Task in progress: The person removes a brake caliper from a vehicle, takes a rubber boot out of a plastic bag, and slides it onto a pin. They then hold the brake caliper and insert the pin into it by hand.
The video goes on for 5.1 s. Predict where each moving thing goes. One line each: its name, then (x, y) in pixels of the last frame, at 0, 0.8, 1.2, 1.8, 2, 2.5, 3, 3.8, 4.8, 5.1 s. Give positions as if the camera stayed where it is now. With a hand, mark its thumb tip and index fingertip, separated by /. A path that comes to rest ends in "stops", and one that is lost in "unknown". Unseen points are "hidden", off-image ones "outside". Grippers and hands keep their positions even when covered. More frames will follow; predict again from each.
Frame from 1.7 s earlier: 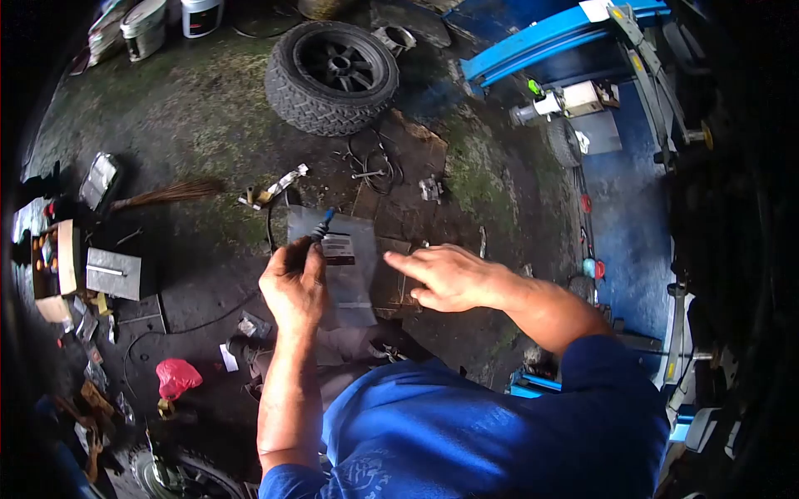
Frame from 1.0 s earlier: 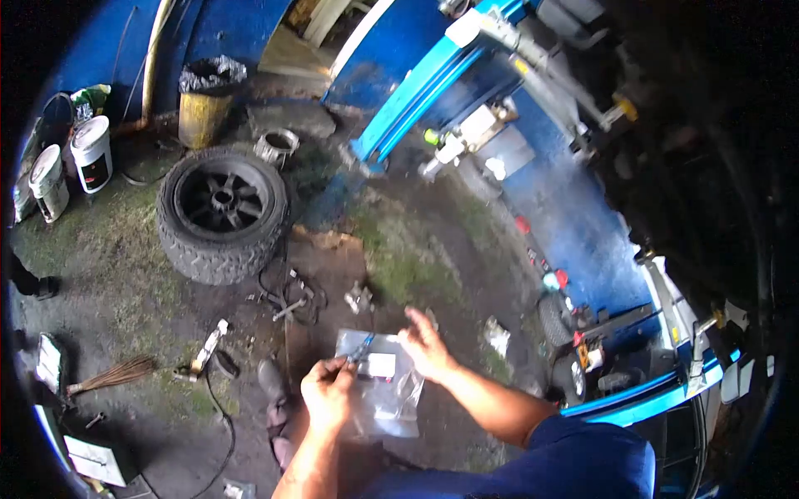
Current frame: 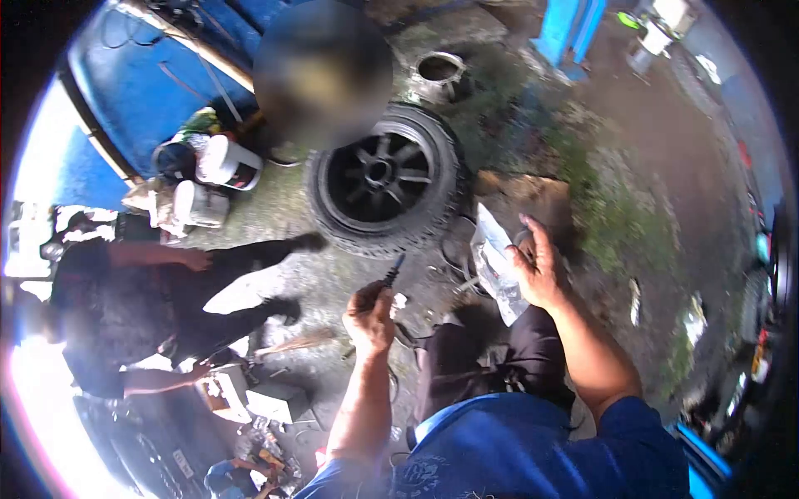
caliper slide pin with black rubber boot and blue tip: (391, 274) (366, 132) (195, 229) hidden hidden hidden hidden hidden hidden hidden
clear plastic parts bag with label: (497, 264) (463, 89) (463, 129) (474, 125) (478, 125) (508, 122) (511, 103) (508, 121) (495, 139) (504, 151)
left hand: (384, 291)/(380, 285) (377, 155)/(362, 156) (298, 331)/(244, 319) unknown
right hand: (508, 251)/(525, 216) (463, 89)/(448, 69) (444, 103)/(418, 83) (449, 103)/(417, 96) (452, 99)/(418, 92) (479, 96)/(448, 88) (482, 86)/(454, 80) (473, 102)/(443, 99) (448, 125)/(422, 124) (461, 130)/(429, 126)

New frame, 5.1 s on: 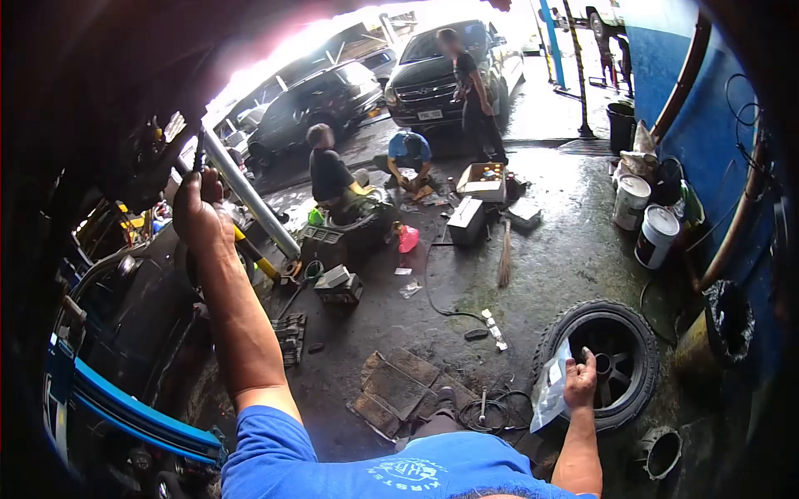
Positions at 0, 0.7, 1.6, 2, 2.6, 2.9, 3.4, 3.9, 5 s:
caliper slide pin with black rubber boot and blue tip: (198, 156) (230, 69) hidden hidden hidden hidden hidden hidden hidden
clear plastic parts bag with label: (551, 388) (559, 411) (577, 391) (581, 388) (579, 389) (580, 387) (582, 381) (569, 371) (576, 361)
left hand: (192, 177)/(194, 170) (213, 85)/(212, 70) unknown
right hand: (570, 360)/(583, 350) (575, 381)/(590, 371) (588, 382)/(600, 368) (593, 378)/(608, 368) (592, 378)/(604, 368) (591, 376)/(605, 366) (589, 365)/(605, 356) (581, 355)/(595, 342) (578, 344)/(599, 336)

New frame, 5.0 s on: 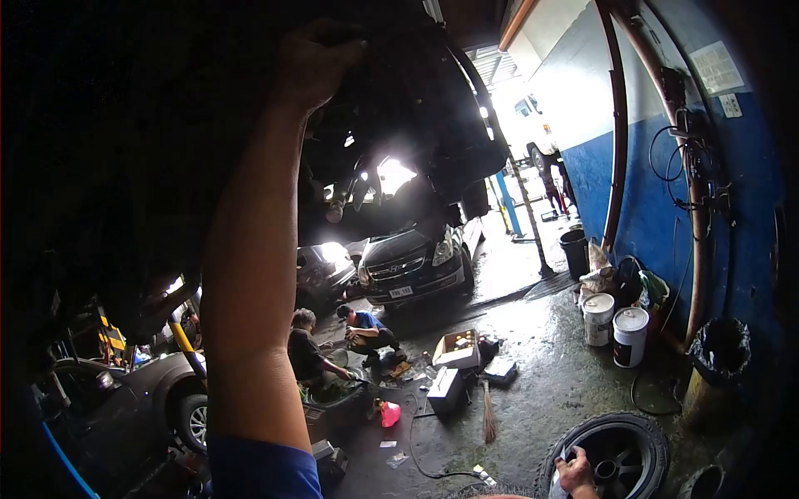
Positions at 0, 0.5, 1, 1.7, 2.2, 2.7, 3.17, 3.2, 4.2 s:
clear plastic parts bag with label: (559, 477) (554, 496) (553, 491) (544, 495) hidden hidden hidden hidden hidden
left hand: (364, 46)/(358, 33) (359, 53)/(361, 50) (370, 57)/(368, 50) (333, 40)/(338, 39) (335, 41)/(356, 51) (350, 46)/(352, 50) (351, 43)/(353, 51) (352, 45)/(353, 53) (342, 48)/(345, 48)
right hand: (556, 463)/(576, 450) (557, 467)/(575, 455) (555, 462)/(573, 450) (543, 477)/(562, 464) (553, 473)/(567, 457) (547, 460)/(553, 453) (548, 463)/(559, 450) (549, 463)/(560, 450) (544, 469)/(565, 457)

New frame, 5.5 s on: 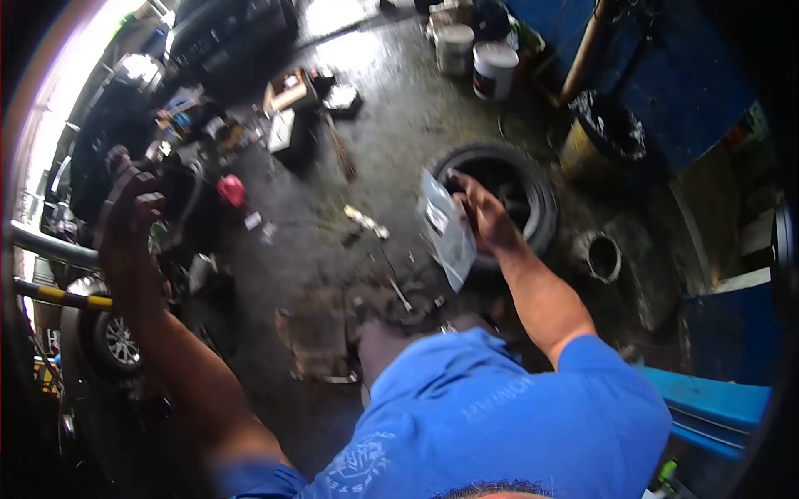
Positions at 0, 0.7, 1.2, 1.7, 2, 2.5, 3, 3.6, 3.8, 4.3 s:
clear plastic parts bag with label: (447, 231) (451, 274) (410, 321) (363, 336) (365, 338) (371, 356) (356, 389) (315, 386) (256, 362) (267, 307)
left hand: (144, 201)/(140, 174) (370, 473)/(375, 476) (327, 324)/(335, 313) (295, 345)/(301, 339) (301, 347)/(304, 342) (316, 350)/(315, 351) (317, 372)/(316, 373) (285, 376)/(287, 378) (268, 380)/(278, 388) (401, 368)/(387, 366)
right hand: (469, 197)/(451, 182) (455, 206)/(424, 221) (373, 249)/(344, 273) (327, 316)/(339, 303) (325, 316)/(325, 304) (329, 331)/(333, 322) (328, 351)/(335, 349) (354, 338)/(372, 329) (392, 323)/(405, 317) (437, 331)/(447, 326)

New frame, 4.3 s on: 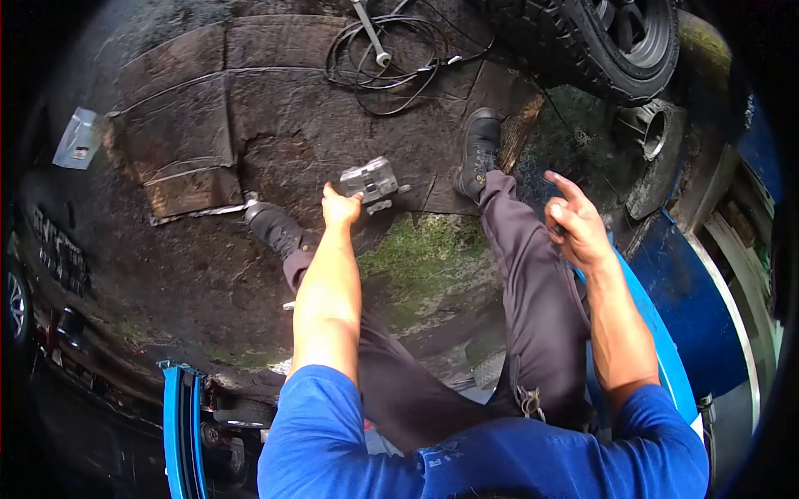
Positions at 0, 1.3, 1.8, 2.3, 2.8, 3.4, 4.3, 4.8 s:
right hand: (552, 207)/(547, 177) (719, 270)/(685, 253) (736, 300)/(732, 356) (747, 383)/(729, 416) unknown

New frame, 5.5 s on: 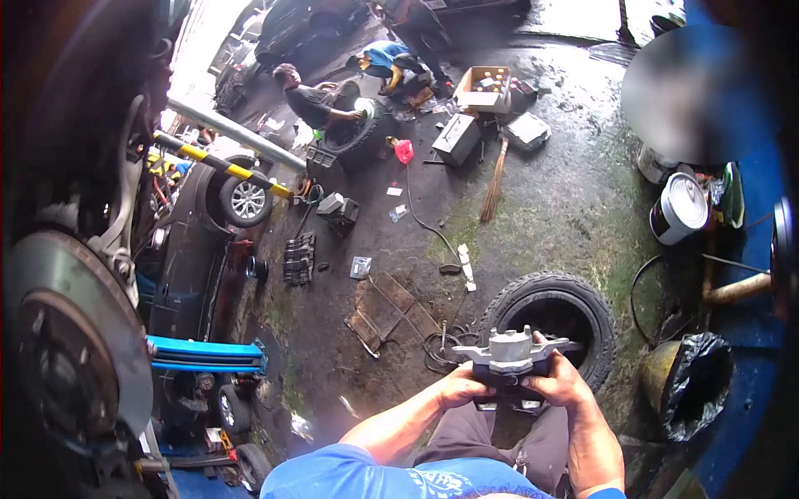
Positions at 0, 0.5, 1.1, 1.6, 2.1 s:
metal brake caliper: (511, 362) (514, 416) (441, 466) (353, 480) (376, 450)
left hand: (489, 393)/(507, 373) (497, 461)/(519, 432) outside/(410, 475) outside/(287, 492) (370, 489)/(346, 454)
right hand: (523, 384)/(534, 337) (536, 441)/(535, 377) (473, 474)/(461, 429) (394, 464)/(383, 434) (405, 451)/(397, 421)

